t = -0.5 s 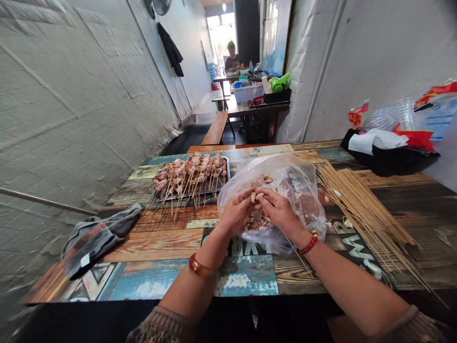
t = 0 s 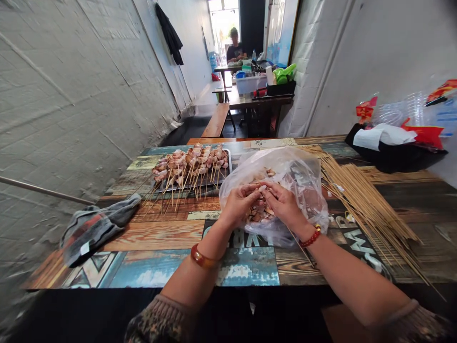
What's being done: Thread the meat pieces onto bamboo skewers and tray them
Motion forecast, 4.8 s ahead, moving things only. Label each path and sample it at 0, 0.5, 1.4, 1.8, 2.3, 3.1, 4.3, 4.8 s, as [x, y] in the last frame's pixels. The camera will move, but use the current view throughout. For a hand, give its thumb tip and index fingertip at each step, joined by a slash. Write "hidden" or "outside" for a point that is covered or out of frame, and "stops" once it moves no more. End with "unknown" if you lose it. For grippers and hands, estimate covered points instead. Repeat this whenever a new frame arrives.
pale meat piece: [262, 189] [251, 187] stops
left hand: [265, 193]/[265, 187] [253, 184]/[252, 182] [252, 183]/[248, 183] [252, 183]/[249, 183] [252, 183]/[250, 184] [254, 184]/[250, 185] [255, 186]/[251, 188] [255, 186]/[252, 188]

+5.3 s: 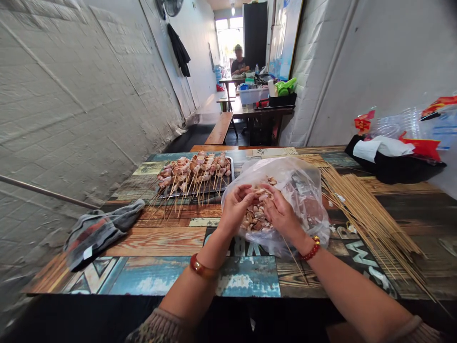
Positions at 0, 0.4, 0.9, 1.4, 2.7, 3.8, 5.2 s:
bamboo skewer: [282, 238] [276, 237] [274, 233] [272, 228] [287, 225] [307, 219] [289, 229]
pale meat piece: [258, 191] [258, 194] [256, 196] [261, 197] [274, 193] [292, 175] [266, 191]
left hand: [258, 194]/[255, 189] [257, 192]/[262, 197] [258, 192]/[263, 197] [262, 195]/[266, 198] [243, 184]/[249, 186] [269, 206]/[275, 206] [253, 190]/[255, 189]
right hand: [266, 198]/[260, 186] [260, 204]/[259, 189] [259, 206]/[262, 219] [261, 202]/[259, 213] [272, 192]/[268, 200] [290, 179]/[290, 182] [268, 194]/[266, 197]

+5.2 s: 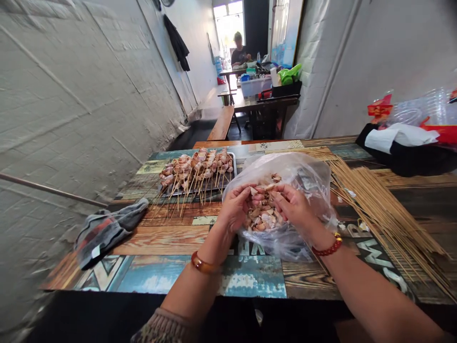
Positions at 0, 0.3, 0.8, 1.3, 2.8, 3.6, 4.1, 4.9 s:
bamboo skewer: [293, 227] [289, 227] [292, 228] [292, 231] [294, 234] [295, 236] [296, 238] [297, 244]
left hand: [255, 187]/[257, 185] [256, 190]/[257, 185] [260, 192]/[262, 188] [258, 190]/[257, 188] [261, 191]/[258, 190] [260, 192]/[256, 191] stops
right hand: [271, 191]/[269, 194] [264, 199]/[262, 201] [264, 197]/[263, 198] [267, 194]/[263, 192] [265, 201]/[259, 184] [266, 202]/[259, 184] [265, 203]/[260, 185] [266, 203]/[261, 187]

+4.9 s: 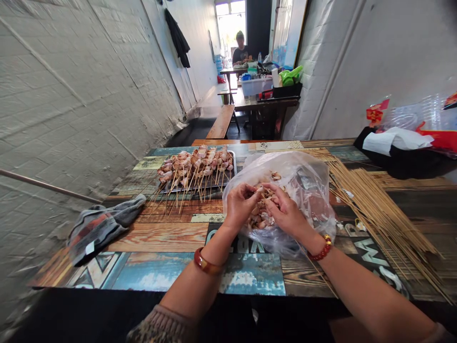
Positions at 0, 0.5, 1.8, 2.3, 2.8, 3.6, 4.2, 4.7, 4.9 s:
bamboo skewer: [297, 243] [297, 243] [287, 231] [278, 222] [279, 226] [274, 223] stops
pinkish meat piece: [260, 190] [263, 191] [250, 186] [251, 191] [253, 191] [259, 193] [250, 187] [252, 189] [253, 190]
left hand: [263, 191]/[258, 194] [265, 192]/[261, 194] [248, 180]/[250, 183] [250, 180]/[254, 185] [251, 181]/[257, 187] [262, 189]/[266, 192] [246, 178]/[253, 181] [255, 186]/[261, 189] [246, 180]/[257, 185]
right hand: [266, 202]/[262, 187] [266, 200]/[263, 188] [263, 201]/[258, 193] [261, 204]/[257, 209] stops

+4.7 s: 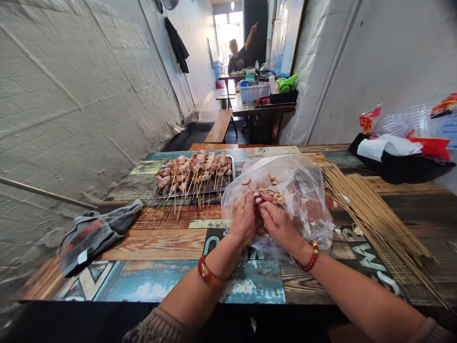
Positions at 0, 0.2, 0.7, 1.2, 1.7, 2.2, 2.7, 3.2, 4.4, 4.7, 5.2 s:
bamboo skewer: [273, 228] [273, 228] [272, 227] [271, 227] [271, 229] [272, 229] [271, 230] [272, 229] [275, 248] [280, 241] [308, 226]
pinkish meat piece: [251, 195] [252, 195] [245, 188] [245, 189] [244, 190] [244, 192] [251, 194] [256, 198] [268, 197] [269, 196] [296, 181]
left hand: [254, 191]/[260, 194] [245, 186]/[257, 190] [244, 183]/[249, 187] [244, 184]/[248, 188] [242, 185]/[248, 188] [242, 185]/[248, 189] [250, 188]/[257, 192] [260, 193]/[261, 196] [274, 201]/[280, 222] [272, 202]/[282, 215] [246, 196]/[248, 197]
right hand: [261, 209]/[256, 214] [261, 209]/[257, 214] [260, 213]/[256, 219] [260, 213]/[256, 219] [259, 214]/[257, 223] [259, 214]/[259, 224] [260, 210]/[257, 217] [260, 212]/[255, 215] unknown

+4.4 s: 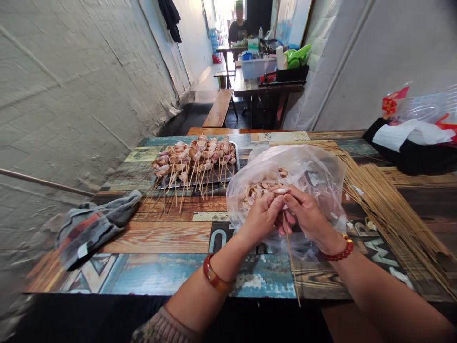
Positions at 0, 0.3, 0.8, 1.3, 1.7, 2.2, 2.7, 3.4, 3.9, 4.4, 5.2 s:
bamboo skewer: [289, 248] [293, 239] [324, 223] [335, 229] [334, 224] [331, 219] [327, 221] [329, 220] [359, 234] [351, 261] [311, 232]
pinkish meat piece: [280, 191] [281, 189] [313, 173] hidden hidden hidden hidden hidden [316, 179] [311, 220] hidden
pink and white meat piece: hidden hidden hidden hidden hidden hidden hidden [283, 192] [273, 191] [263, 188] [272, 194]
left hand: [288, 196]/[293, 219] [286, 198]/[295, 211] [256, 190]/[257, 191] [281, 226]/[284, 227] [285, 199]/[287, 199] [306, 198]/[305, 196] [302, 199]/[296, 199] [287, 192]/[286, 183] [278, 188]/[278, 181] [264, 184]/[265, 177] [276, 190]/[269, 192]

